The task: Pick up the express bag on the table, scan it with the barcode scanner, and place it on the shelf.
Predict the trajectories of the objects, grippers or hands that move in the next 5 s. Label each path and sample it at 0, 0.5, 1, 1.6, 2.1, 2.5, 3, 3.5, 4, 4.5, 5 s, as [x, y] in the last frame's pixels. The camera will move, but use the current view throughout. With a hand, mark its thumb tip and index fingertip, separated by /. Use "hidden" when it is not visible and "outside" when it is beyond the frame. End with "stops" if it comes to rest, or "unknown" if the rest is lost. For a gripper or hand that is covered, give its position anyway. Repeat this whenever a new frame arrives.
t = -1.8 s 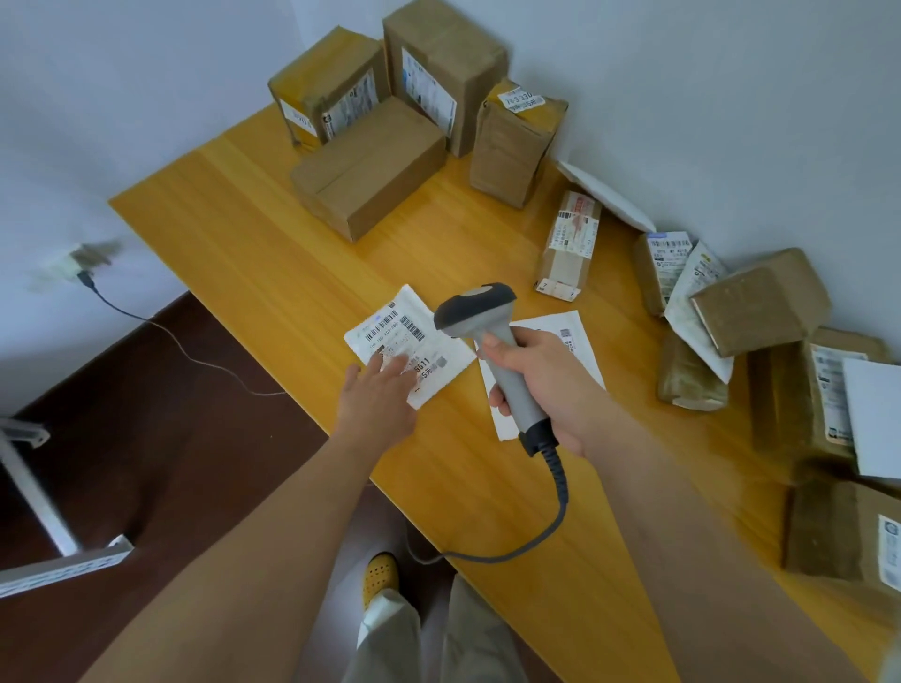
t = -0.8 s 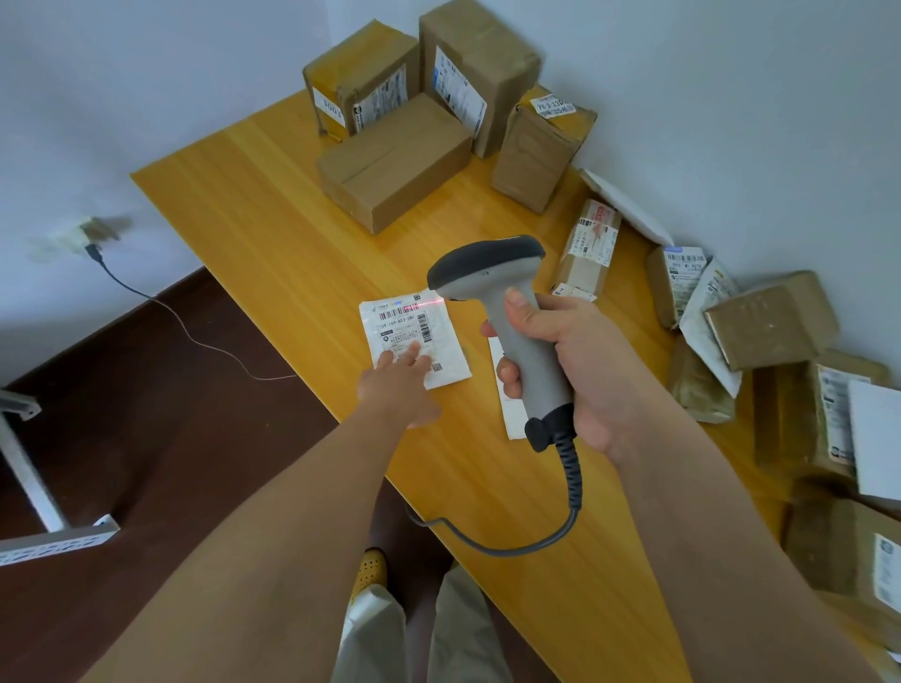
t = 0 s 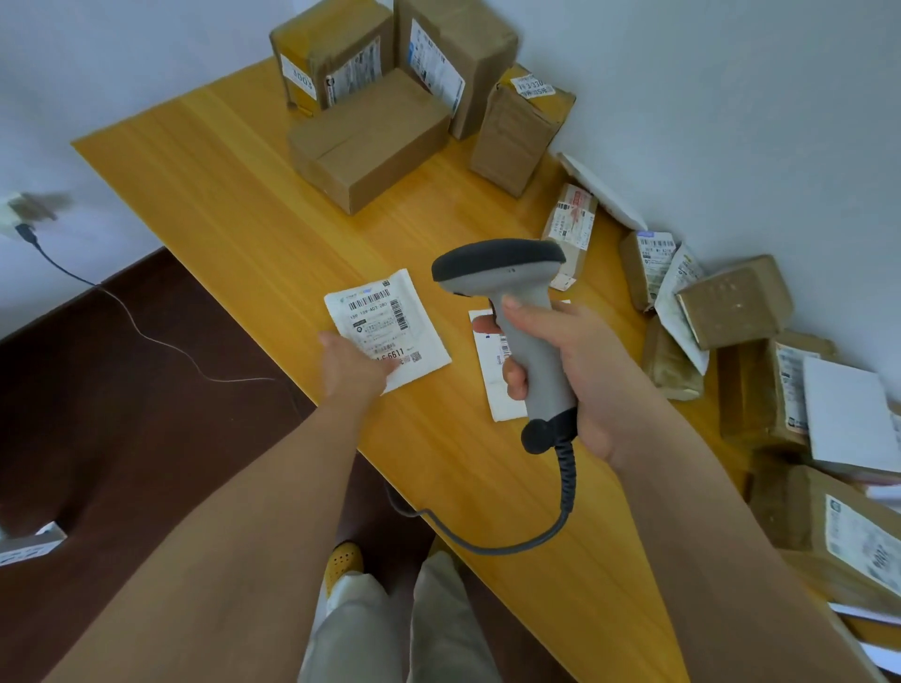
gray corded barcode scanner: [527, 324] [285, 363] outside hidden hidden hidden outside hidden hidden hidden outside
small white express bag: [386, 330] [184, 384] outside hidden hidden outside outside outside outside hidden hidden
left hand: [400, 359]/[349, 345] [183, 449]/[194, 406] outside unknown
right hand: [495, 303]/[485, 312] [234, 407]/[267, 364] outside unknown

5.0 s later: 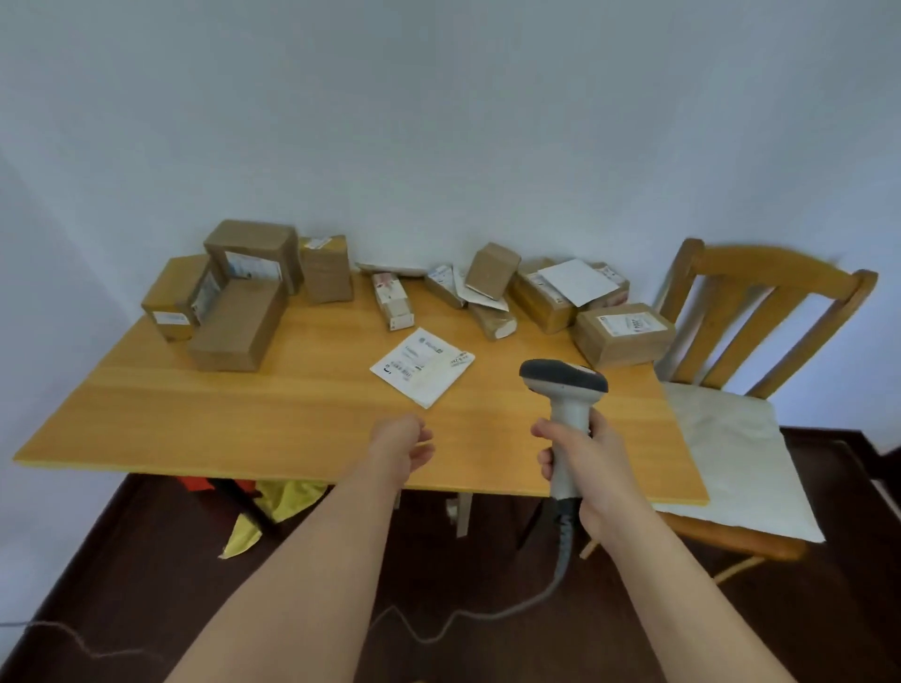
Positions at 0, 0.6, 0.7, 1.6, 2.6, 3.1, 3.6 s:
gray corded barcode scanner: [569, 415] [488, 307] [483, 309] [449, 335] [443, 316] [450, 319] [338, 362]
wide flat white express bag: [421, 366] [421, 357] [420, 360] [402, 412] [389, 391] [389, 395] [239, 454]
left hand: [418, 427]/[422, 426] [429, 394]/[422, 374] [426, 403]/[422, 377] [397, 431]/[378, 401] [407, 430]/[397, 403] [396, 427]/[348, 432] [268, 494]/[254, 500]
right hand: [533, 422]/[546, 408] [471, 311]/[474, 309] [468, 308]/[468, 308] [433, 322]/[431, 336] [432, 309]/[427, 321] [432, 317]/[431, 328] [321, 377]/[320, 369]

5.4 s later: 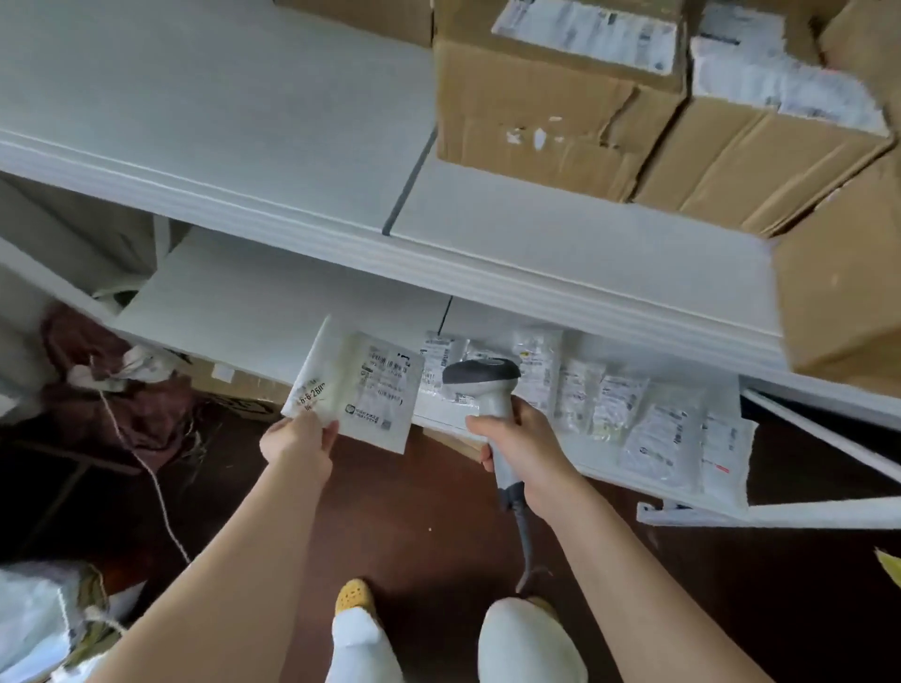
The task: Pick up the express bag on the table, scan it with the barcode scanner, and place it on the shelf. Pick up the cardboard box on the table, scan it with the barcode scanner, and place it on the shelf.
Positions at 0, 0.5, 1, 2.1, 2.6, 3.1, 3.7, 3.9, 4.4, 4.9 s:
gray corded barcode scanner: [494, 411] [458, 389] [492, 404] hidden hidden hidden hidden hidden hidden hidden
right hand: [467, 421]/[475, 409] [438, 392]/[445, 388] [467, 408]/[475, 406] unknown

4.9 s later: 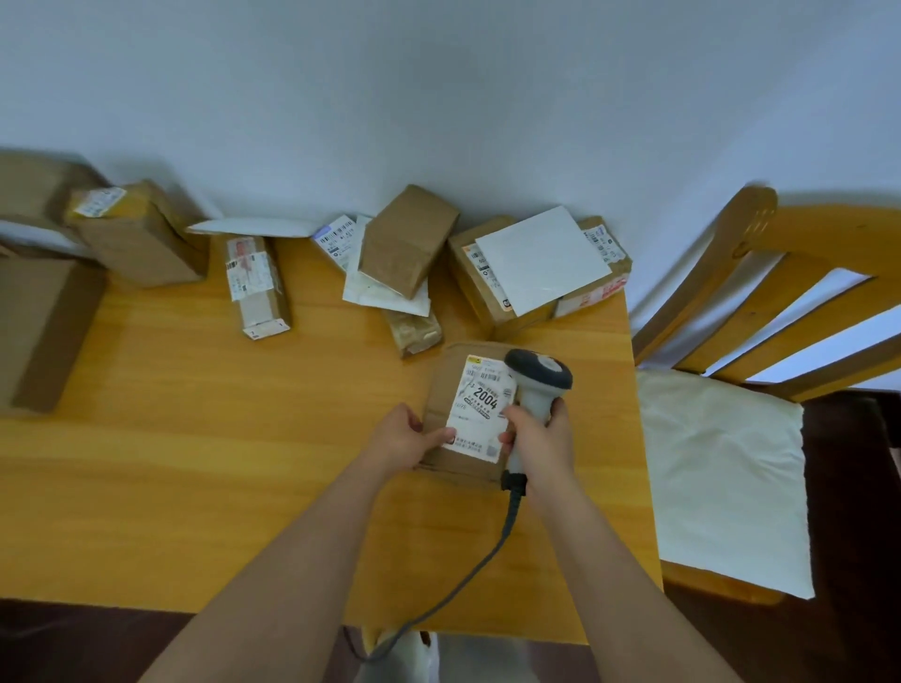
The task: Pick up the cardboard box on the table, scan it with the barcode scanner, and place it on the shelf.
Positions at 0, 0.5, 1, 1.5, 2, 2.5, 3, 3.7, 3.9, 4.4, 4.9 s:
gray corded barcode scanner: [532, 404] [351, 419] [277, 438] [280, 442] [274, 447] [267, 456] [219, 501] outside outside hidden hidden
cardboard box labeled 2004: [474, 410] [300, 430] [303, 431] [307, 425] [304, 425] [295, 424] [262, 431] outside outside hidden hidden
left hand: [457, 428]/[422, 428] [289, 462]/[271, 478] [290, 467]/[276, 476] [297, 460]/[279, 467] [313, 466]/[307, 469] [302, 467]/[283, 475] [270, 489]/[238, 490] outside outside unknown
right hand: [509, 406]/[521, 392] [328, 408]/[329, 412] [245, 425]/[255, 437] [238, 427]/[259, 434] [222, 432]/[255, 437] [211, 442]/[246, 439] [162, 480]/[185, 489] outside outside unknown

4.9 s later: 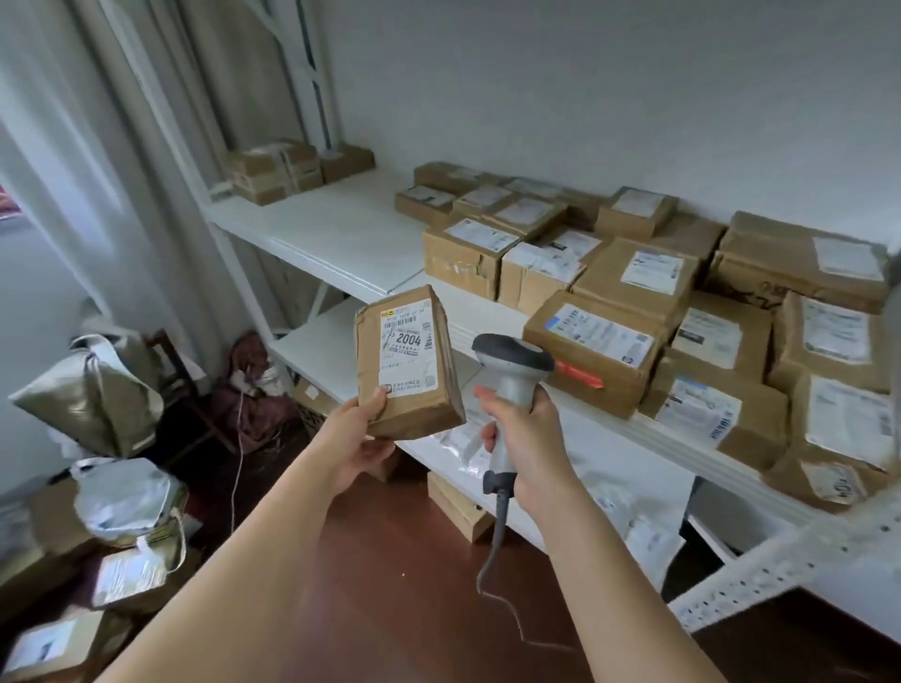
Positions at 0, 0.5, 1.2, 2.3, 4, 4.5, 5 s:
gray corded barcode scanner: [511, 394] [385, 279] [358, 215] [372, 195] [375, 197] [378, 191] [401, 198]
cardboard box labeled 2004: [407, 362] [337, 282] [355, 234] [389, 207] [375, 168] stops
left hand: [388, 388]/[389, 395] [300, 277]/[307, 291] [312, 206]/[313, 223] [347, 179]/[345, 190] [346, 158]/[352, 161] [365, 176]/[368, 172] [413, 165]/[412, 163]
right hand: [480, 393]/[490, 381] [361, 275]/[375, 272] [341, 214]/[352, 211] [358, 191]/[372, 191] [361, 194]/[376, 195] [363, 189]/[379, 191] [382, 195]/[404, 198]

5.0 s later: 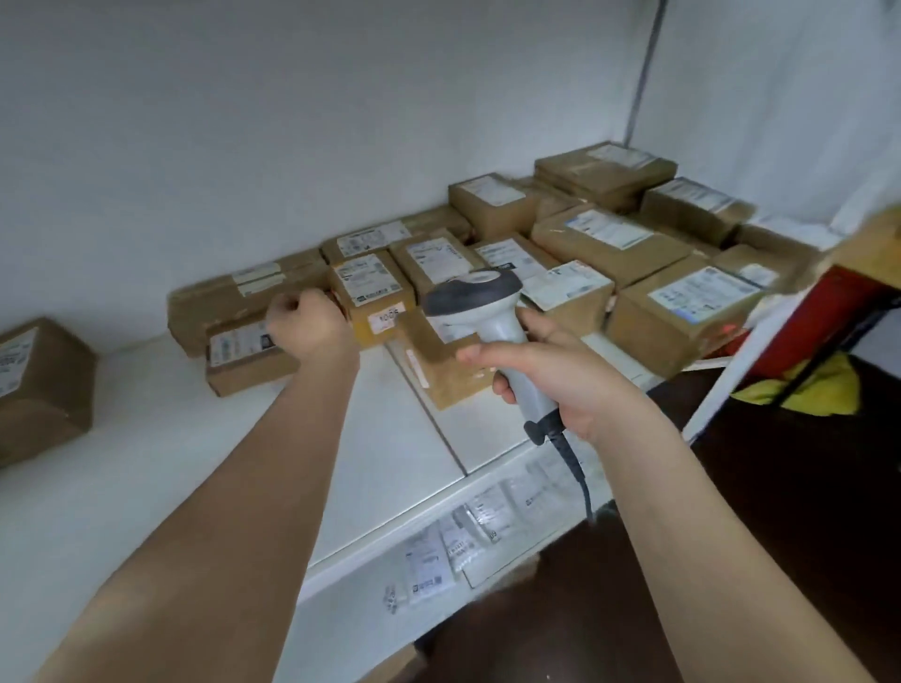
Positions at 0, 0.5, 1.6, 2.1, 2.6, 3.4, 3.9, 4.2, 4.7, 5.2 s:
gray corded barcode scanner: [498, 335] outside outside outside outside outside outside outside outside outside
left hand: [303, 302]/[309, 301] [827, 230]/[860, 232] outside outside outside outside outside outside outside outside
right hand: [463, 358]/[470, 336] outside outside outside outside outside outside outside outside outside

